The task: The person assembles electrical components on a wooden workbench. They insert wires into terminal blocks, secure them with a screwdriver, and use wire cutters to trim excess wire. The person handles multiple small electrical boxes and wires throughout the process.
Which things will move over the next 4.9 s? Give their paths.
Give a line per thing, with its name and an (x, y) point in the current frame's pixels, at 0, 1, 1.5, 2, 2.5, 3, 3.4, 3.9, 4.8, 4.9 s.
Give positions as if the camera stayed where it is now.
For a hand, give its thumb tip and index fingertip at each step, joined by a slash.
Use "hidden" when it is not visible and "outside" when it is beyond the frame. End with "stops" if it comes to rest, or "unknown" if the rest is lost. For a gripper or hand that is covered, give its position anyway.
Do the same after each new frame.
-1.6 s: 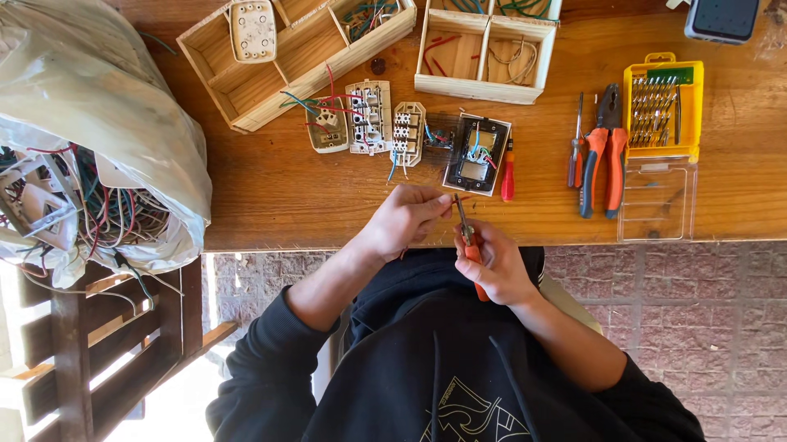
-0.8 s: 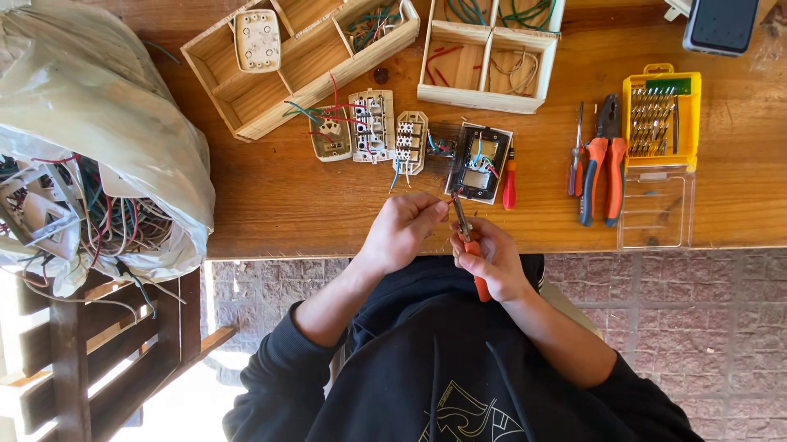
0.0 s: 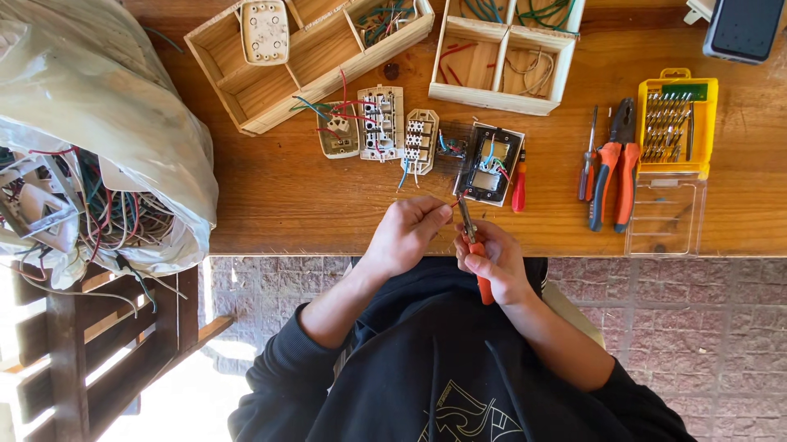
orange-handled pruning shears: (476, 250) (479, 251) (487, 244) (434, 238) (431, 222) stops
red wire piece: (451, 206) (460, 209) (451, 212) (454, 221) (458, 230) (462, 241) (463, 270) (449, 268) (407, 193) (403, 186)
left hand: (445, 208)/(454, 216) (454, 213)/(461, 223) (449, 211)/(457, 221) (436, 201)/(440, 200) (432, 217)/(431, 215) (450, 242)/(446, 245) (449, 268)/(442, 264) (434, 263)/(434, 258) (385, 176)/(380, 176) (402, 176)/(397, 177)
right hand: (466, 258)/(459, 228) (469, 257)/(461, 232) (476, 254)/(464, 222) (430, 237)/(436, 213) (465, 215)/(462, 195) (466, 244)/(475, 247) (473, 273)/(484, 280) (463, 270)/(475, 279) (456, 127)/(448, 127) (433, 73)/(424, 75)

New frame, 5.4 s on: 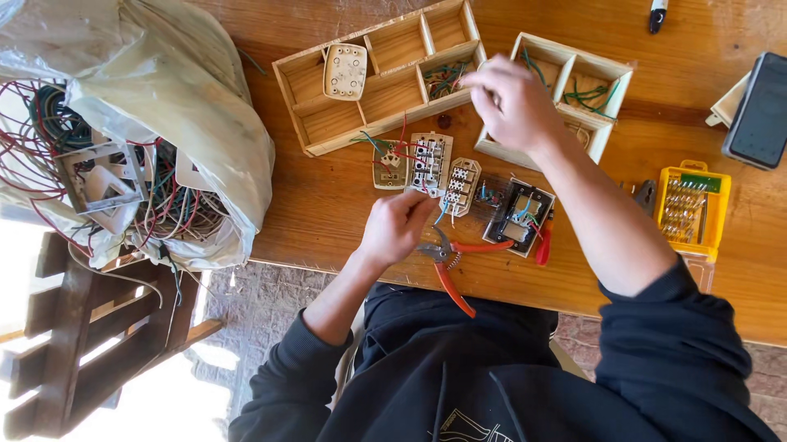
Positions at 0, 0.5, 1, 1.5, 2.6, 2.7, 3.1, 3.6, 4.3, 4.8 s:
red wire piece: (435, 196) (484, 211) (502, 220) (508, 223) (511, 223) (512, 226) (515, 227) (514, 226) (506, 233) (483, 218)
left hand: (433, 202)/(427, 214) (476, 213)/(481, 220) (492, 223)/(490, 219) (490, 226)/(496, 224) (500, 224)/(501, 224) (502, 228)/(502, 226) (505, 226)/(505, 228) (505, 229)/(504, 227) (483, 204)/(487, 199) (441, 230)/(442, 230)
right hand: (472, 86)/(462, 85) (494, 213)/(495, 207) (514, 222)/(518, 216) (515, 227)/(519, 223) (517, 232)/(520, 220) (520, 231)/(522, 224) (547, 224)/(540, 239) (542, 225)/(536, 248) (538, 226)/(504, 217) (514, 232)/(508, 235)

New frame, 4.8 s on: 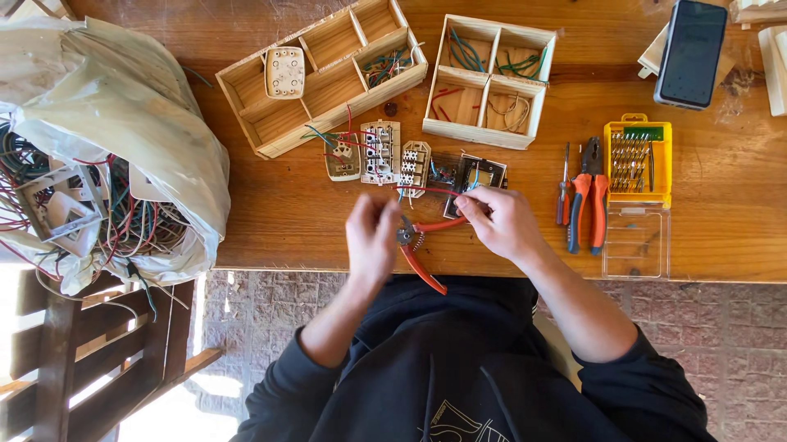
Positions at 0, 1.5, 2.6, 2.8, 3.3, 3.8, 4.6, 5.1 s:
red wire piece: (430, 190) (439, 210) (449, 215) (455, 215) (459, 213) (454, 210) (451, 210) (457, 218)
left hand: (392, 208)/(394, 208) (430, 209)/(437, 206) (441, 207)/(448, 207) (447, 211)/(454, 211) (449, 218)/(456, 216) (447, 213)/(446, 215) (448, 208)/(444, 209) (454, 217)/(447, 215)
right hand: (461, 199)/(458, 204) (473, 202)/(463, 199) (456, 218)/(462, 197) (462, 215)/(463, 210) (471, 205)/(474, 224) (464, 199)/(472, 214) (478, 191)/(471, 204) (463, 211)/(463, 217)

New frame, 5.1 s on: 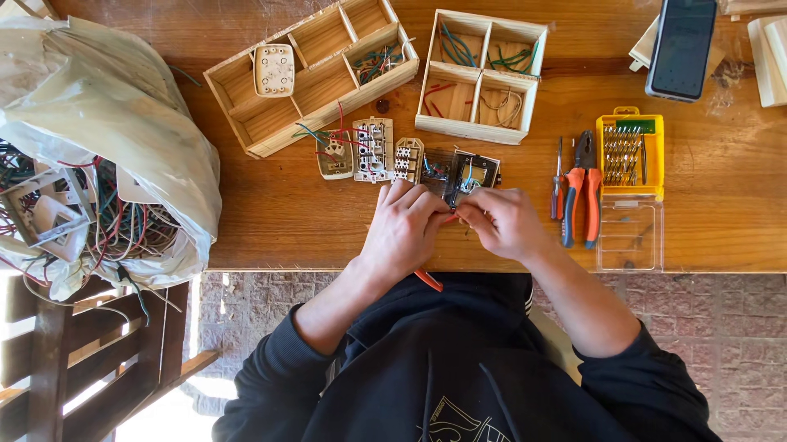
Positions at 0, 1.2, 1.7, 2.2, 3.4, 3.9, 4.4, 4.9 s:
red wire piece: (451, 215) (445, 206) (448, 202) (446, 198) (454, 102) (463, 105) (465, 97) (466, 87)
left hand: (449, 214)/(442, 211) (440, 202)/(434, 207) (443, 198)/(442, 201) (442, 196)/(443, 198) (440, 94)/(438, 90) (429, 105)/(442, 104) (448, 102)/(449, 92) (466, 92)/(452, 100)
right hand: (458, 207)/(458, 214) (458, 198)/(459, 217) (456, 193)/(458, 209) (454, 198)/(452, 190) (522, 212)/(521, 224) (514, 211)/(518, 224) (524, 215)/(525, 231) (504, 211)/(503, 206)

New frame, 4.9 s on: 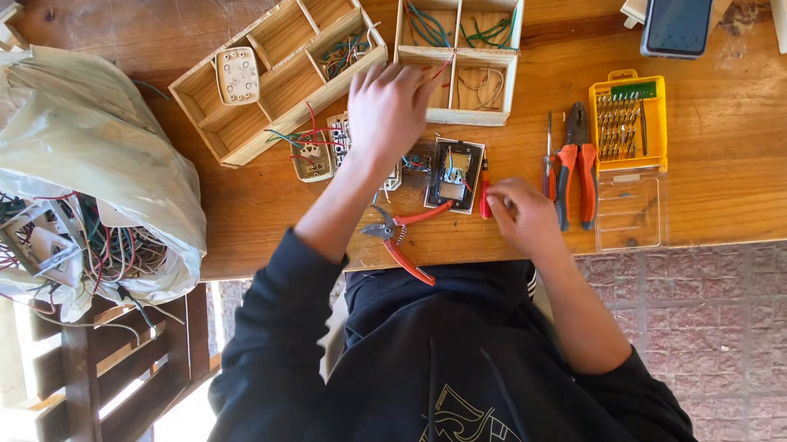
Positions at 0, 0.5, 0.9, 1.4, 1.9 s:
orange-handled pruning shears: (401, 236) (403, 242) (340, 233) (313, 226) (313, 226)
red-handled screwdriver: (484, 193) (484, 193) (495, 184) (510, 190) (501, 201)
left hand: (433, 78)/(420, 88) (416, 270)/(420, 219) (340, 231)/(355, 222) (426, 220)/(428, 209) (459, 205)/(443, 178)
right hand: (490, 199)/(489, 193) (473, 206)/(469, 202) (486, 207)/(497, 186) (509, 203)/(515, 192) (500, 205)/(503, 195)

